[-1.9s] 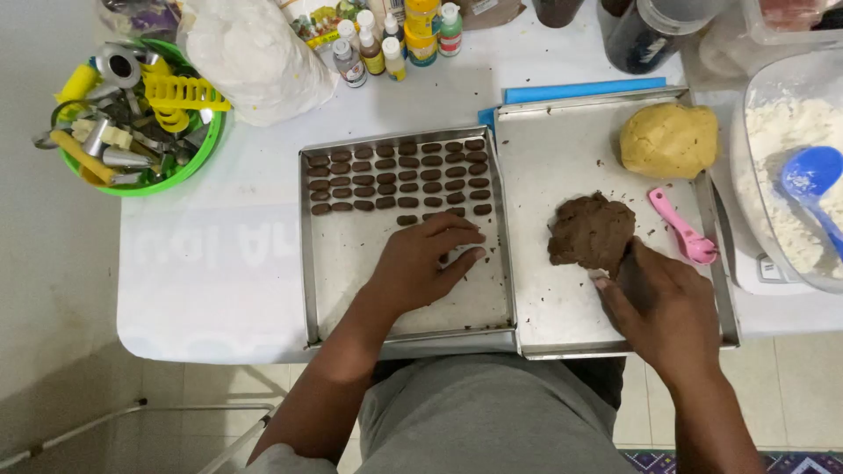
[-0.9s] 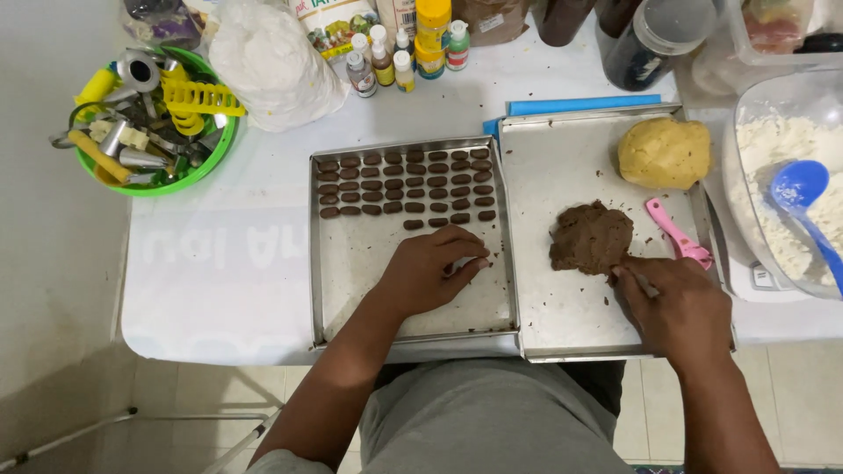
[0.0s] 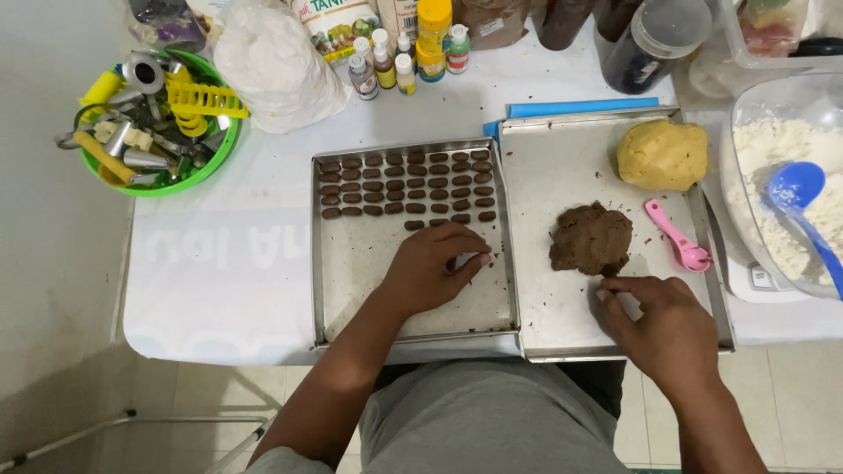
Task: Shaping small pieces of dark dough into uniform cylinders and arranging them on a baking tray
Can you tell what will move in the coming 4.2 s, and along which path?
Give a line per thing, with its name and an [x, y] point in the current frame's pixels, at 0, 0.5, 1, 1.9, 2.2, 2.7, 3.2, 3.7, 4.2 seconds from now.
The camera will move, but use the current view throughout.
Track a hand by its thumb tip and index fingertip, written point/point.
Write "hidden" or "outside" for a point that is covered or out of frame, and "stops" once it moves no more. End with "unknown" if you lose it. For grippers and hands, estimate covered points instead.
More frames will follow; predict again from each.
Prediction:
left hand: [487, 258]/[490, 250] [414, 194]/[502, 192] [389, 194]/[461, 177] [360, 203]/[431, 160] [329, 215]/[386, 158] [330, 216]/[388, 161] [331, 216]/[391, 162] [340, 208]/[411, 157] [341, 213]/[409, 163]
right hand: [606, 300]/[604, 290] [459, 263]/[455, 254] [432, 295]/[422, 233] [419, 324]/[398, 286] [434, 307]/[413, 264] [434, 302]/[411, 264] [437, 290]/[413, 245] [436, 284]/[420, 240] [435, 304]/[408, 268]

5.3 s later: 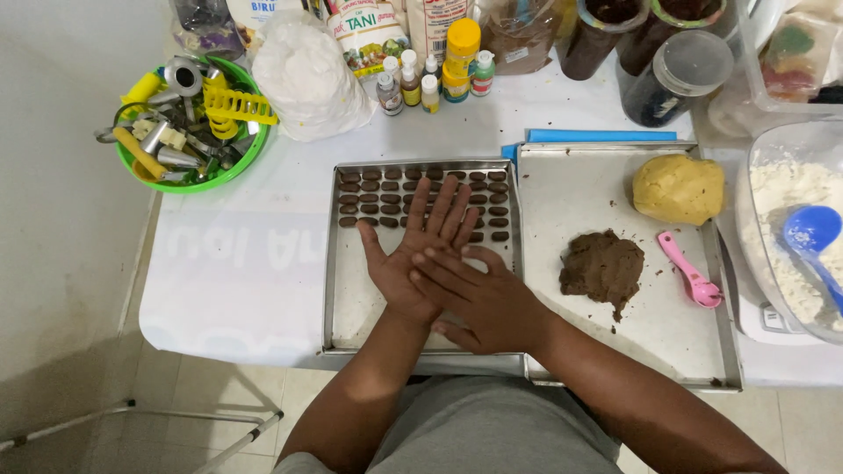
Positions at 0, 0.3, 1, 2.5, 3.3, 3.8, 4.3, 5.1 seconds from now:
left hand: [359, 220]/[427, 176] [358, 223]/[425, 178] [355, 224]/[423, 179] [372, 222]/[433, 191] [370, 224]/[435, 185] [374, 217]/[436, 183] [412, 212]/[471, 192] [388, 213]/[463, 188]
right hand: [427, 328]/[411, 278] [429, 332]/[409, 285] [426, 330]/[409, 282] [437, 305]/[427, 262] [435, 299]/[427, 253] [451, 281]/[444, 240] [464, 279]/[458, 252] [447, 304]/[439, 265]

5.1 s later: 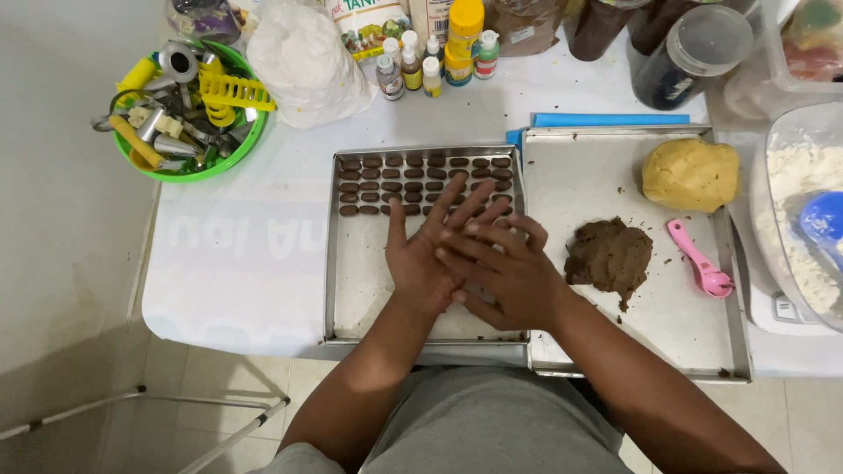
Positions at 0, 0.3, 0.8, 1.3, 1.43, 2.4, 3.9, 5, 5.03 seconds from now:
left hand: [389, 201]/[465, 174] [401, 202]/[451, 189] [390, 207]/[444, 205] [385, 212]/[440, 205] [387, 212]/[441, 205] [378, 216]/[446, 196] [375, 208]/[433, 192] [322, 228]/[379, 167] [323, 227]/[380, 166]
right hand: [449, 293]/[440, 254] [460, 275]/[452, 239] [591, 283]/[586, 251] [580, 280]/[573, 273] [579, 282]/[573, 273] [468, 264]/[468, 262] [427, 301]/[411, 246] [433, 299]/[414, 261] [433, 304]/[412, 267]

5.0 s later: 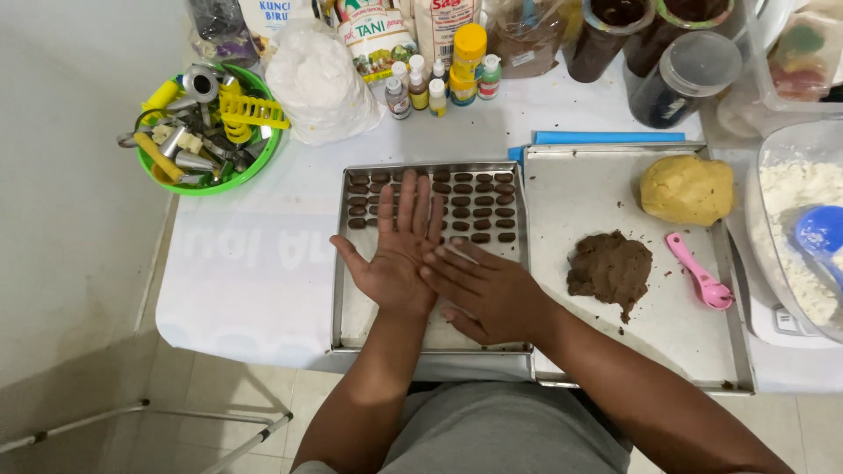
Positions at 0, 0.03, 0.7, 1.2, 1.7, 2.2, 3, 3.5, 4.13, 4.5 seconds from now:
left hand: [332, 242]/[387, 184] [332, 241]/[387, 183] [349, 230]/[401, 189] [359, 226]/[415, 195] [359, 228]/[420, 193] [376, 224]/[439, 190] [380, 222]/[433, 197] [378, 222]/[431, 196] [375, 219]/[436, 189] [381, 221]/[448, 188]
right hand: [438, 312]/[420, 274] [438, 316]/[418, 280] [442, 318]/[416, 285] [436, 322]/[413, 296] [450, 323]/[425, 296] [430, 315]/[408, 282] [434, 296]/[415, 262] [438, 294]/[419, 261] [441, 306]/[423, 269] [463, 277]/[452, 233]

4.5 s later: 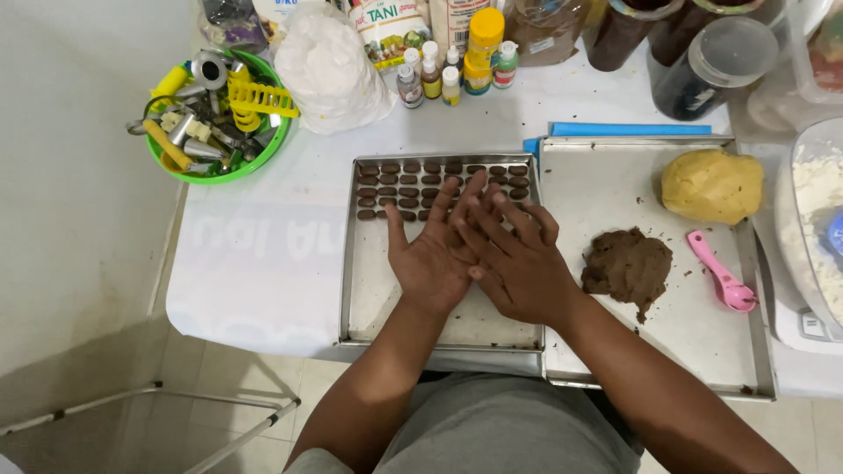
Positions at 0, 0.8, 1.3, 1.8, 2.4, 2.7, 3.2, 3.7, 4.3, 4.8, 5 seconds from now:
small piece of dark dough: hidden hidden hidden [474, 264] [491, 248] [500, 249] [498, 251] [505, 256] [490, 240] [468, 246] [459, 249]
left hand: [385, 209]/[454, 176] [386, 204]/[467, 162] [394, 205]/[466, 165] [438, 197]/[511, 187] [475, 236]/[501, 240] [489, 241]/[506, 251] [477, 236]/[501, 254] [495, 247]/[507, 264] [483, 229]/[500, 231] [392, 204]/[459, 162] [381, 199]/[445, 154]
right hand: [467, 268]/[457, 223] [454, 293]/[444, 243] [466, 277]/[464, 227] [478, 271]/[468, 248] [480, 267]/[490, 226] [490, 269]/[493, 226] [491, 269]/[495, 230] [494, 267]/[500, 239] [485, 243]/[488, 215] [468, 271]/[458, 244] [468, 273]/[462, 231]

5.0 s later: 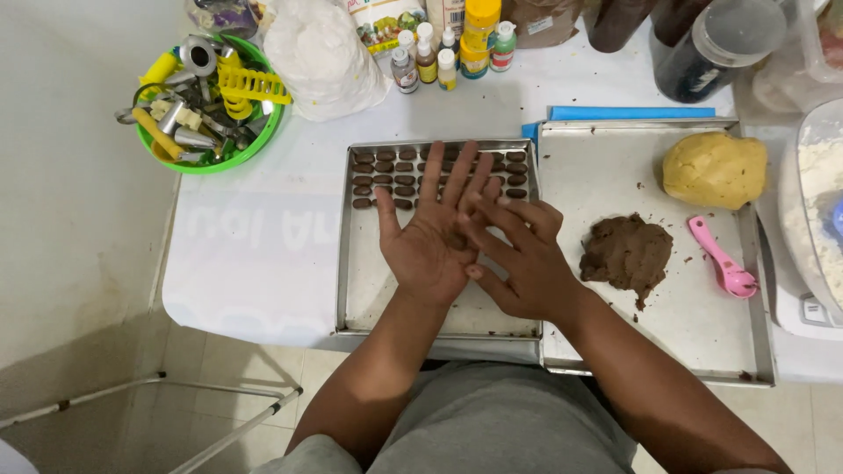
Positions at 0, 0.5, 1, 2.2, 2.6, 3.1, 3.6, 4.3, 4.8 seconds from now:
small piece of dark dough: [456, 241] [454, 239] [440, 241] [447, 232] [460, 231] [464, 233] [409, 221] [417, 217] [418, 218]
left hand: [375, 190]/[441, 144] [363, 192]/[434, 138] [349, 197]/[423, 137] [352, 204]/[424, 139] [372, 189]/[448, 149] [472, 228]/[471, 214] [411, 228]/[409, 216] [410, 227]/[416, 215] [420, 230]/[424, 215]
right hand: [465, 265]/[458, 222] [460, 282]/[448, 240] [458, 277]/[451, 225] [460, 250]/[452, 212] [463, 238]/[463, 221] [467, 232]/[474, 219] [476, 221]/[486, 202] [485, 218]/[487, 206] [500, 208]/[496, 202]

